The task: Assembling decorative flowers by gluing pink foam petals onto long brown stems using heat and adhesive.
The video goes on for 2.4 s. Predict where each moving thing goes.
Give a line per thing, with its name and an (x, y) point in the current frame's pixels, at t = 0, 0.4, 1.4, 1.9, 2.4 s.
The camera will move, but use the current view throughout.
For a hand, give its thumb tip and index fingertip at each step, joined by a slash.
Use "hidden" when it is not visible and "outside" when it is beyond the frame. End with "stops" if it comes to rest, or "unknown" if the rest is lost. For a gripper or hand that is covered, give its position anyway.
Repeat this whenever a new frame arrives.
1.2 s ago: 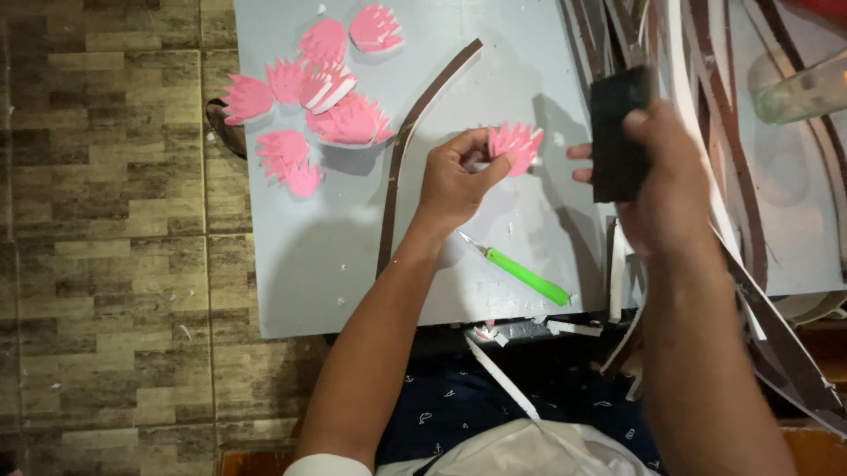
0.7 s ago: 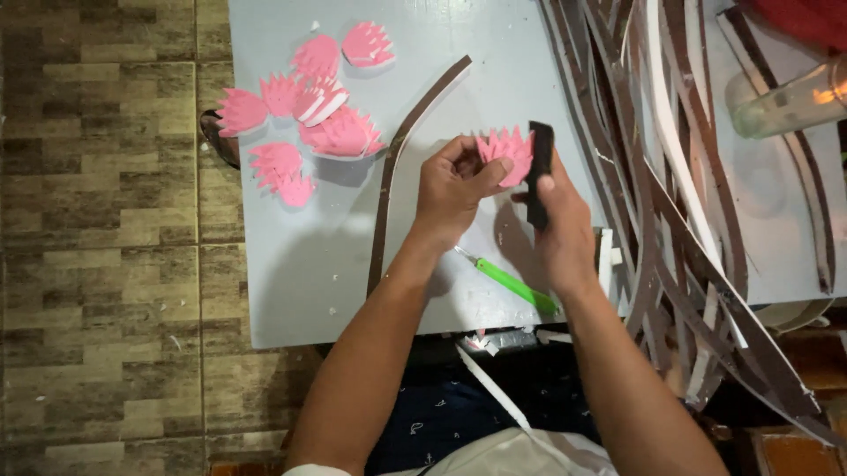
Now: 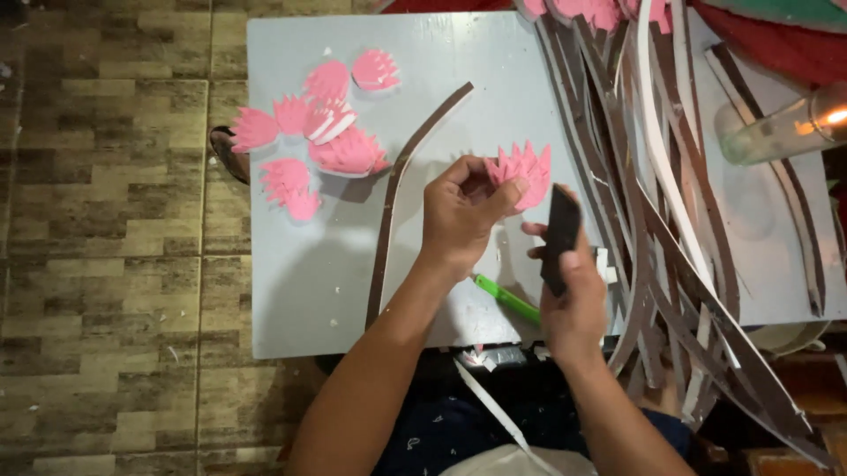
pink foam petal piece: (523, 176) (525, 176) (534, 184) (541, 193) (544, 203)
black rectangular block: (561, 238) (552, 230) (567, 243) (573, 241) (581, 240)
left hand: (518, 183)/(499, 178) (525, 181)/(502, 185) (530, 187)/(505, 193) (539, 197)/(516, 201) (540, 204)/(514, 206)
right hand: (570, 251)/(565, 197) (556, 242)/(564, 177) (579, 265)/(592, 204) (573, 266)/(593, 195) (594, 274)/(597, 212)

